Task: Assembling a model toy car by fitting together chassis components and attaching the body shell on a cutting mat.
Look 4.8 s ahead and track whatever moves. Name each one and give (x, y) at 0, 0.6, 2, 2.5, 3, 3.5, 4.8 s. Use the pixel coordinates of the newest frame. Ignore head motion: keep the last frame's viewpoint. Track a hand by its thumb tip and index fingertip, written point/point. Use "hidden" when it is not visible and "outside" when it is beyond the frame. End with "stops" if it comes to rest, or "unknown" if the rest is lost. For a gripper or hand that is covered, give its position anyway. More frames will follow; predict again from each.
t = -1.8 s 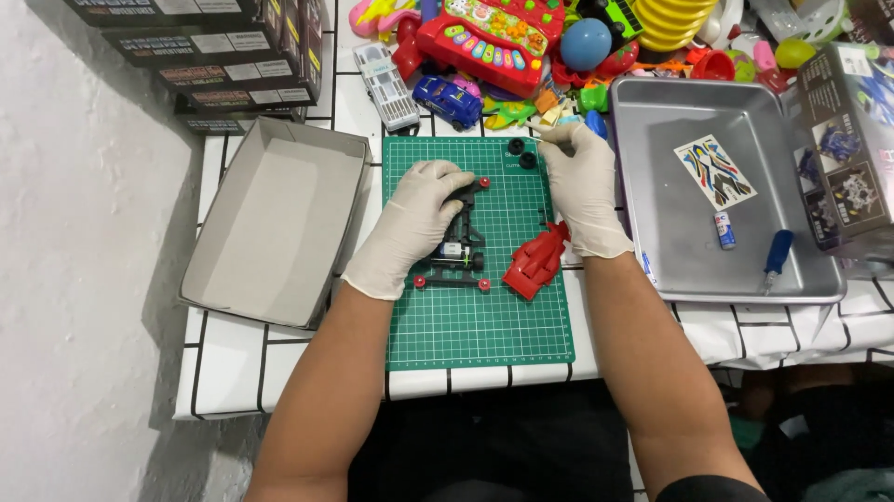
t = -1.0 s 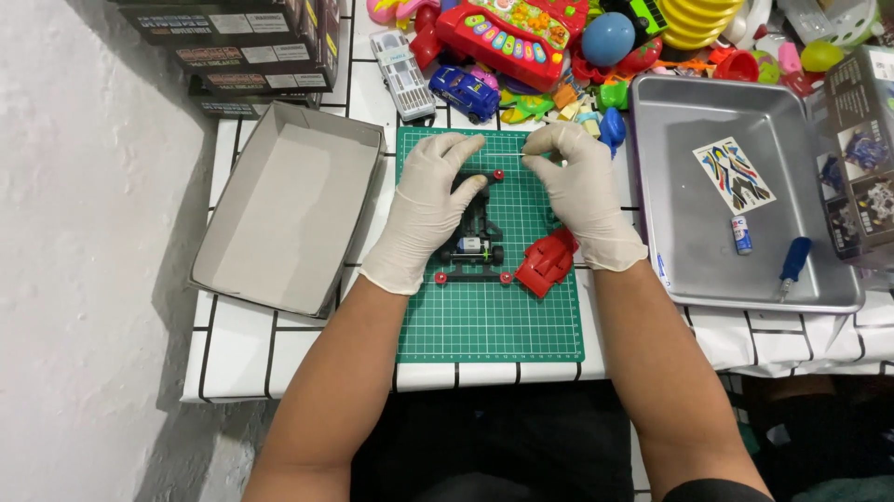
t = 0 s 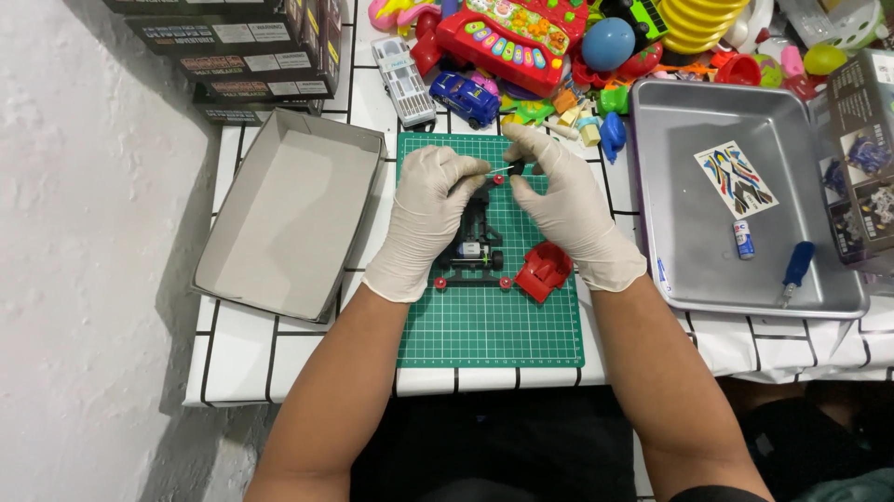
black toy car chassis: (471, 231) (471, 231) (471, 231) (471, 231) (470, 230) (475, 214) (477, 211)
thin metal axle: (497, 170) (493, 167) (501, 176) (509, 174) (517, 173) (516, 173) (503, 176)
left hand: (488, 173)/(493, 172) (481, 167)/(483, 168) (492, 178)/(491, 182) (473, 168)/(473, 128) (461, 206)/(461, 172) (461, 189)/(469, 154) (466, 183)/(475, 136)
right hand: (512, 180)/(503, 128) (513, 175)/(509, 125) (511, 176)/(516, 142) (561, 132)/(568, 106) (522, 168)/(528, 153) (532, 160)/(537, 147) (514, 188)/(515, 163)

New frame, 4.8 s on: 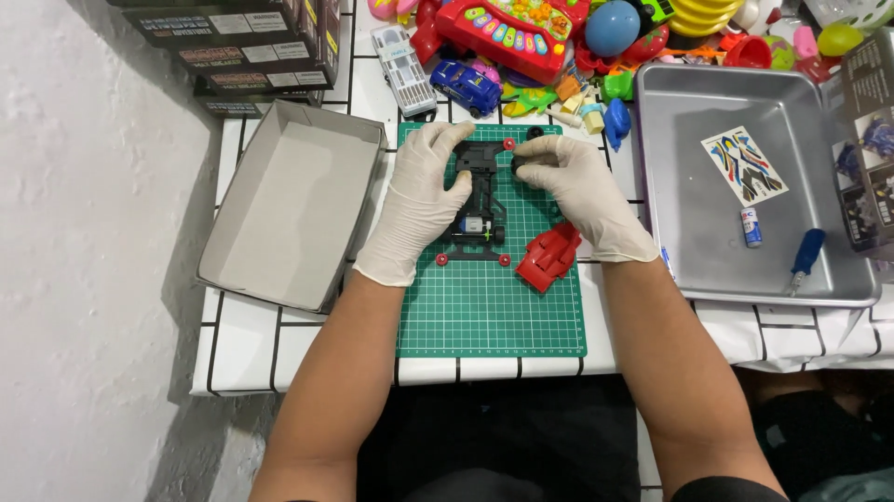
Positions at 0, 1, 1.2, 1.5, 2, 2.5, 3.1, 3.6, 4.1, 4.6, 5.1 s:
black toy car chassis: (476, 201) (475, 203) (475, 202) (476, 203) (474, 199) (480, 201) (574, 124) (575, 127) (514, 158) (499, 170) (496, 171)
small black wheel: (517, 165) (512, 168) (513, 167) (507, 166) (502, 162) (507, 161) (620, 106) (614, 109) (547, 124) (530, 132) (526, 133)
small black wheel: (535, 134) (535, 134) (535, 134) (535, 134) (535, 134) (535, 134) hidden hidden (448, 129) (450, 134) (458, 137)
left hand: (465, 173)/(474, 125) (465, 174)/(476, 124) (466, 172)/(475, 123) (467, 172)/(476, 122) (464, 168)/(472, 118) (470, 169)/(475, 115) (505, 168)/(503, 137) (528, 143)/(537, 133) (459, 140)/(453, 110) (452, 140)/(453, 103) (458, 140)/(461, 119)
right hand: (514, 178)/(515, 152) (509, 170)/(513, 154) (508, 170)/(512, 154) (502, 171)/(507, 155) (489, 179)/(508, 161) (487, 176)/(506, 165) (592, 106)/(612, 104) (591, 108)/(609, 109) (521, 132)/(545, 125) (504, 144)/(529, 135) (499, 144)/(525, 135)

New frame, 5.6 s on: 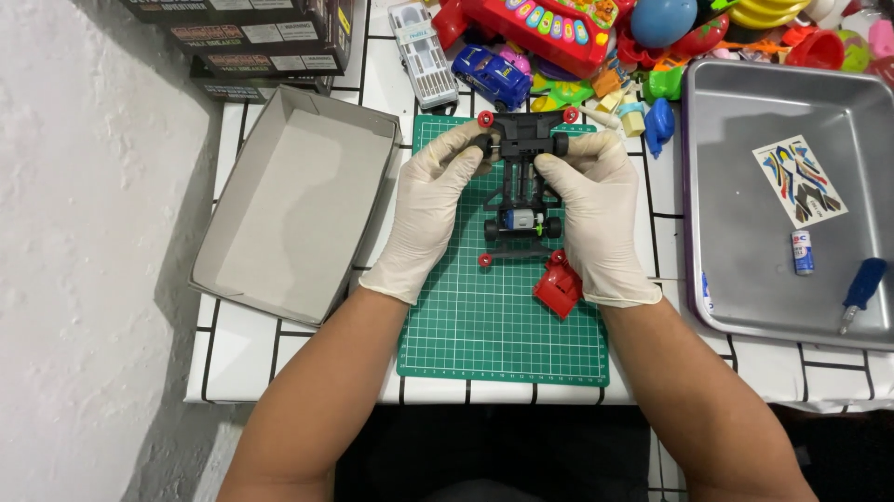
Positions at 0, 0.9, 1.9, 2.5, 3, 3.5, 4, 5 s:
left hand: (485, 146)/(490, 122) (489, 157)/(485, 137) (489, 157)/(483, 139) (526, 177)/(522, 160) (515, 177)/(511, 166) (509, 172)/(505, 162) (508, 170)/(504, 163) (525, 184)/(516, 172)
right hand: (527, 152)/(559, 141) (533, 161)/(558, 150) (530, 162)/(554, 152) (531, 154)/(561, 140) (542, 150)/(552, 127) (522, 167)/(545, 135) (524, 167)/(578, 124) (518, 179)/(537, 108)

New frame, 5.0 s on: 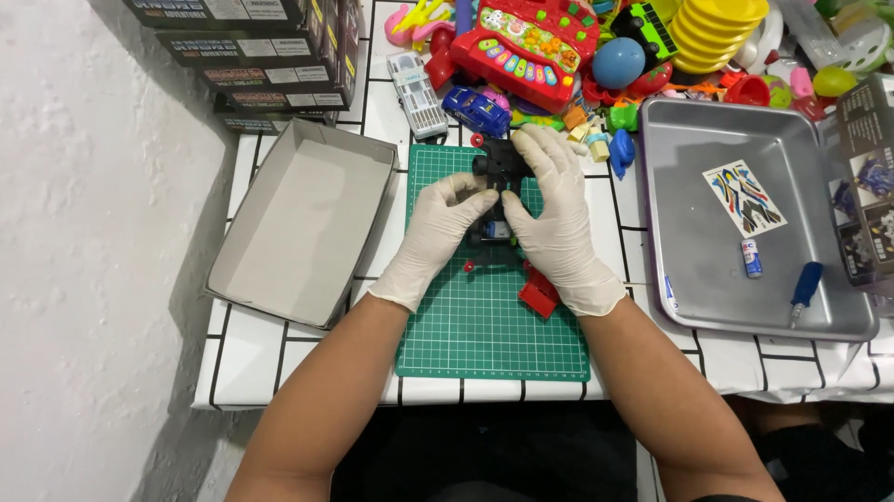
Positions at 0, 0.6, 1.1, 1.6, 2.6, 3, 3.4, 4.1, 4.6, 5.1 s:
red car body shell: (539, 291) (539, 291) (539, 291) (539, 291) (557, 272) (544, 188) (482, 188) (486, 186) stops
small black wheel: hidden (529, 178) (531, 178) (517, 164) (513, 161) (507, 160) hidden hidden hidden hidden
small black wheel: (479, 165) (486, 170) (483, 168) (464, 162) (461, 156) (456, 160) (463, 166) (467, 172) (466, 180) (467, 179)
left hand: (510, 194)/(502, 185) (509, 197)/(501, 190) (505, 194)/(497, 190) (481, 186)/(484, 184) (480, 165)/(488, 169) (467, 168)/(504, 182) (468, 171)/(492, 186) (474, 180)/(494, 188) (470, 190)/(494, 191) (471, 188)/(494, 192)
right hand: (504, 191)/(517, 130) (518, 186)/(514, 145) (517, 184)/(517, 143) (598, 168)/(593, 139) (534, 304)/(551, 248) (538, 236)/(537, 165) (478, 236)/(475, 170) (488, 237)/(476, 167) (492, 235)/(480, 169) (499, 238)/(483, 171)

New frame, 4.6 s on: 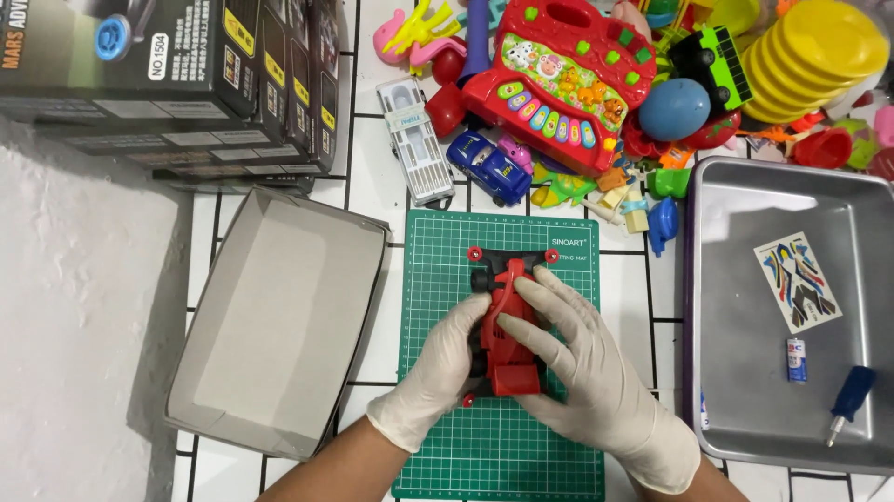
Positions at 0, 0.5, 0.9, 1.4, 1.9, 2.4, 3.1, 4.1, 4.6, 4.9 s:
black toy car chassis: (511, 328) (513, 325) (511, 320) (510, 327) (508, 318) (506, 319) (505, 312) (479, 280) (474, 276) (469, 273)
red car body shell: (511, 330) (513, 326) (503, 347) (502, 385) (508, 420) (498, 424) (502, 411) (483, 341) (465, 346) (453, 345)
small black wheel: (479, 280) (480, 278) (478, 274) (481, 281) (477, 278) (473, 279) (471, 275) (430, 260) (424, 257) (418, 257)
small black body clip: (586, 324) (586, 324) (586, 324) (586, 324) (586, 324) (586, 324) (586, 324) (588, 321) (523, 324) (501, 322)
left hand: (484, 298)/(512, 293) (486, 294)/(512, 294) (483, 288)/(511, 300) (493, 298)/(523, 296) (500, 301)/(524, 287) (504, 305)/(521, 290) (516, 317)/(522, 285) (482, 282)/(485, 255) (474, 277)/(484, 253) (468, 274)/(478, 251)
right hand: (511, 372)/(503, 320) (519, 372)/(506, 318) (512, 369)/(509, 311) (510, 370)/(508, 318) (526, 414)/(515, 336) (529, 406)/(510, 344) (521, 399)/(520, 330) (591, 356)/(579, 343) (530, 358)/(521, 348) (511, 357)/(500, 348)

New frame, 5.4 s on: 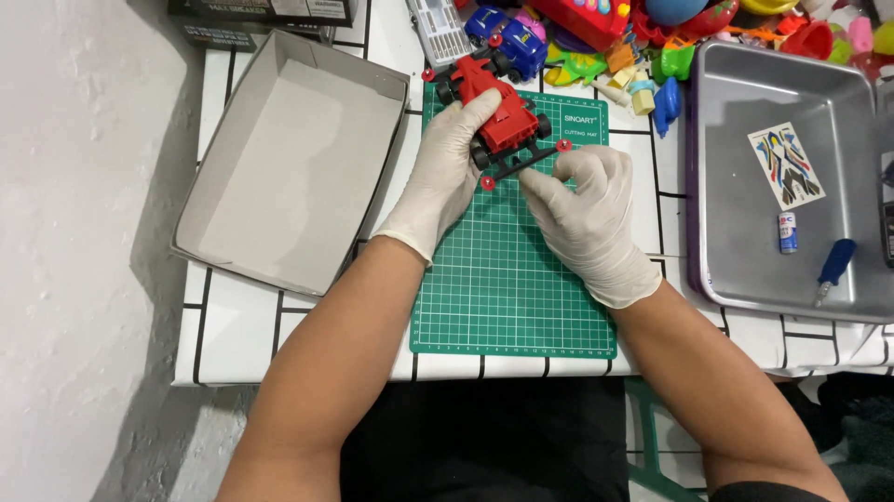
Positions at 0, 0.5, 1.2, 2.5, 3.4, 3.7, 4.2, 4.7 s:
small black wheel: (501, 61) (504, 70) (502, 75) (505, 75) (510, 73) (514, 70) (514, 72) (528, 72)
small black wheel: (446, 92) (447, 91) (448, 91) (450, 93) (452, 90) (455, 89) (457, 91) (470, 86)
small black body clip: (520, 170) (514, 165) (513, 165) hidden hidden (507, 157) (511, 162) (516, 167)
left hand: (493, 94)/(500, 97) (497, 97)/(498, 103) (498, 96)/(506, 103) (503, 95)/(503, 109) (502, 95)/(505, 105) (510, 93)/(504, 102) (515, 95)/(503, 108) (523, 102)/(513, 103)
right hand: (532, 164)/(529, 170) (520, 174)/(518, 181) (527, 155)/(520, 168) (522, 143)/(510, 145) (526, 151)/(520, 147) (522, 181)/(528, 160) (509, 166)/(505, 145) (584, 168)/(587, 127)

